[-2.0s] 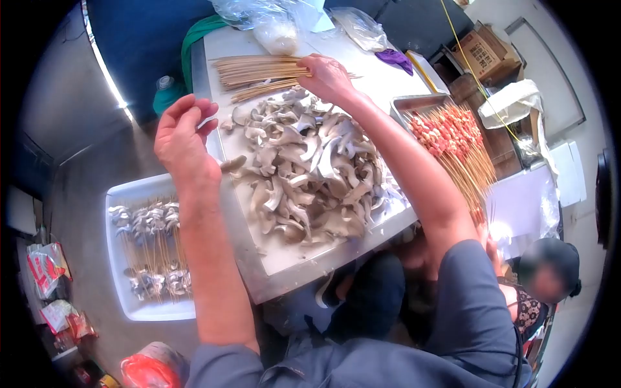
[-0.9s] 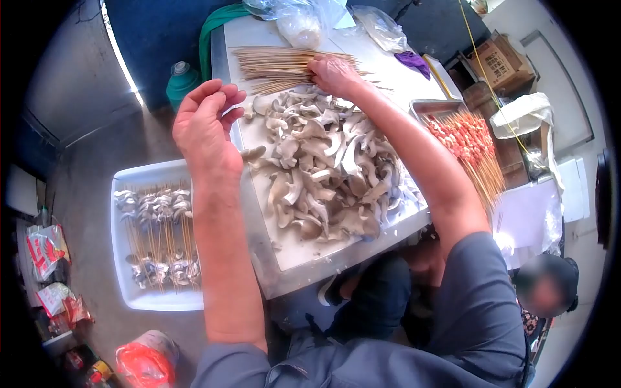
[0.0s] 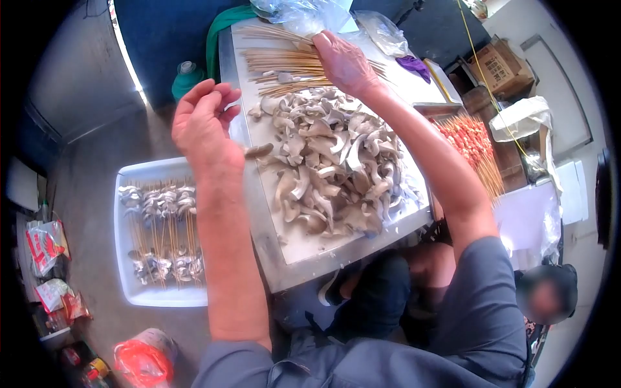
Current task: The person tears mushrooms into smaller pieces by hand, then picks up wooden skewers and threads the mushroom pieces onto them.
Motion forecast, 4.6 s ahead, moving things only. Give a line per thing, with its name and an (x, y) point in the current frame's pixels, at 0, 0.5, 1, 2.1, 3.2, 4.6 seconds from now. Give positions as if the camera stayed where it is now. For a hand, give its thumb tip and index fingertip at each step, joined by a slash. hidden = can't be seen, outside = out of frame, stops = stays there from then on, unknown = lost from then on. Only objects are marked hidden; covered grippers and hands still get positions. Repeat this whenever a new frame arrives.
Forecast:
bunch of wooden skewers: (306, 43) (294, 216) outside (265, 356) (283, 344) (406, 259)
left hand: (215, 92)/(212, 83) (263, 119)/(279, 123) (402, 356)/(405, 368) (234, 364)/(253, 368) (307, 354)/(303, 363) (338, 220)/(344, 214)
right hand: (323, 52)/(319, 45) (331, 192)/(324, 180) outside (327, 334)/(305, 342) (306, 347)/(295, 350) (389, 288)/(386, 288)

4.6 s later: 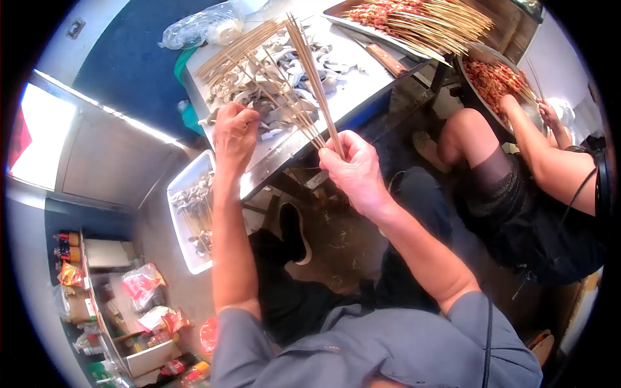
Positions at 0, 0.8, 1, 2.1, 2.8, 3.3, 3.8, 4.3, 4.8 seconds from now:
bunch of wooden skewers: (321, 114) (335, 122) (338, 121) (330, 138) (328, 142) (314, 149) (308, 154) (320, 148) (328, 144)
long gray oyster mushroom piece: hidden hidden hidden (234, 118) (213, 108) (222, 109) (214, 115) (262, 125) (266, 125)
left hand: (255, 121)/(258, 114) (251, 113)/(251, 112) (248, 113)/(248, 113) (234, 122)/(227, 116) (211, 112)/(211, 109) (207, 118)/(217, 113) (199, 121)/(210, 114) (243, 128)/(248, 126) (239, 114)/(236, 109)
right hand: (322, 152)/(328, 156) (334, 162)/(340, 167) (336, 163)/(342, 166) (328, 174)/(331, 180) (325, 180)/(328, 185) (317, 189)/(318, 191) (314, 193)/(316, 195) (321, 187)/(323, 190) (326, 181)/(326, 184)

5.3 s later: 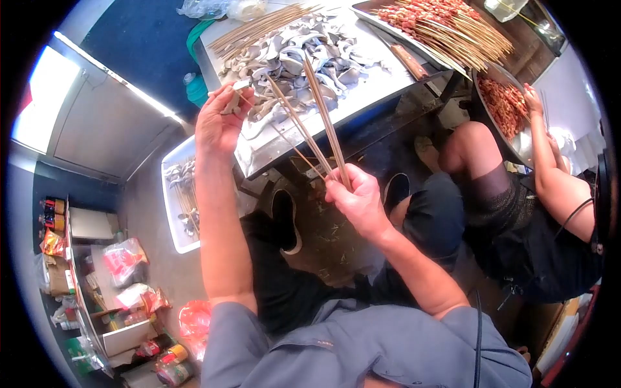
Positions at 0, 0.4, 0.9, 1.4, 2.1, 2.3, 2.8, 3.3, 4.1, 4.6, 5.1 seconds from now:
bunch of wooden skewers: (328, 139) (331, 138) (344, 134) (367, 139) (341, 139) (338, 144) (336, 145) (349, 142) (375, 141) (374, 146) (371, 142)
long gray oyster mushroom piece: (262, 119) (260, 120) (280, 115) (316, 101) (272, 126) (271, 129) (272, 128) (285, 120) (322, 103) stops
gray and white oyster mushroom piece: (236, 95) (232, 96) (277, 103) (313, 91) (268, 117) (266, 120) (268, 120) (281, 110) (318, 95) stops
slender gray oyster mushroom piece: hidden hidden hidden (268, 101) (238, 93) (242, 90) (244, 93) (272, 102) (314, 87) (313, 88) (318, 85)
dark gray oyster mushroom piece: hidden hidden hidden hidden hidden hidden hidden hidden (293, 110) (289, 100) (275, 99)
left hand: (228, 90)/(231, 84) (223, 91)/(228, 88) (261, 102)/(257, 101) (265, 103)/(262, 98) (227, 94)/(234, 93) (232, 92)/(240, 89) (234, 92)/(241, 92) (261, 105)/(263, 102) (287, 118)/(286, 109) (287, 118)/(287, 113) (288, 123)/(290, 109)
right hand: (330, 182)/(331, 186) (330, 181)/(330, 185) (337, 178)/(338, 182) (355, 166)/(355, 168) (335, 184)/(335, 188) (333, 186)/(334, 189) (334, 186)/(334, 189) (343, 180)/(342, 182) (362, 168)/(360, 169) (360, 170)/(359, 170) (360, 173)/(359, 174)

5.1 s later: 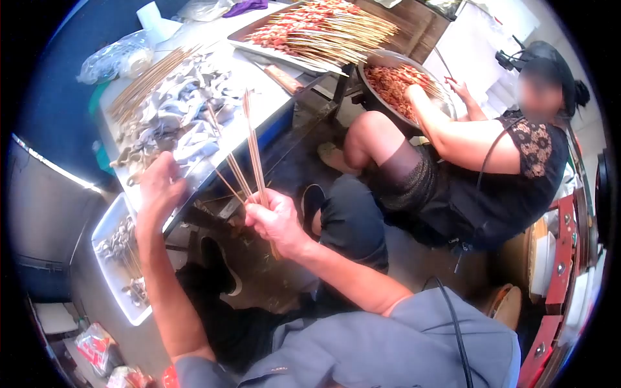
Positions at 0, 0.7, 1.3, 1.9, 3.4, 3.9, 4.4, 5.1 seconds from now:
bunch of wooden skewers: (252, 173) (233, 188) (230, 187) (244, 184) (232, 191) (237, 189) (254, 180) (242, 187)
long gray oyster mushroom piece: (198, 151) (169, 186) (166, 192) (183, 176) (169, 194) (174, 191) (201, 170) (183, 180)
gray and white oyster mushroom piece: (194, 143) (164, 178) (160, 183) (176, 168) (163, 187) (168, 184) (196, 161) (177, 169)
slender gray oyster mushroom piece: (190, 135) (159, 173) (155, 178) (172, 163) (158, 181) (163, 178) (190, 154) (172, 164)
dark gray oyster mushroom piece: (161, 158) (144, 163) (133, 164) (162, 160) (153, 176) (158, 172) (185, 148) (167, 159)
small pale oyster mushroom piece: hidden hidden hidden hidden (141, 163) (147, 160) (180, 142) (164, 154)
left hand: (177, 178)/(176, 163) (135, 159)/(136, 158) (125, 160)/(124, 159) (153, 161)/(155, 158) (135, 161)/(136, 158) (139, 168)/(138, 161) (143, 173)/(145, 160) (141, 158)/(139, 156)
right hand: (250, 206)/(250, 207) (236, 226)/(237, 228) (236, 227)/(237, 229) (244, 222)/(244, 223) (238, 231)/(238, 232) (241, 228)/(241, 230) (250, 214)/(250, 214) (243, 224)/(244, 224)

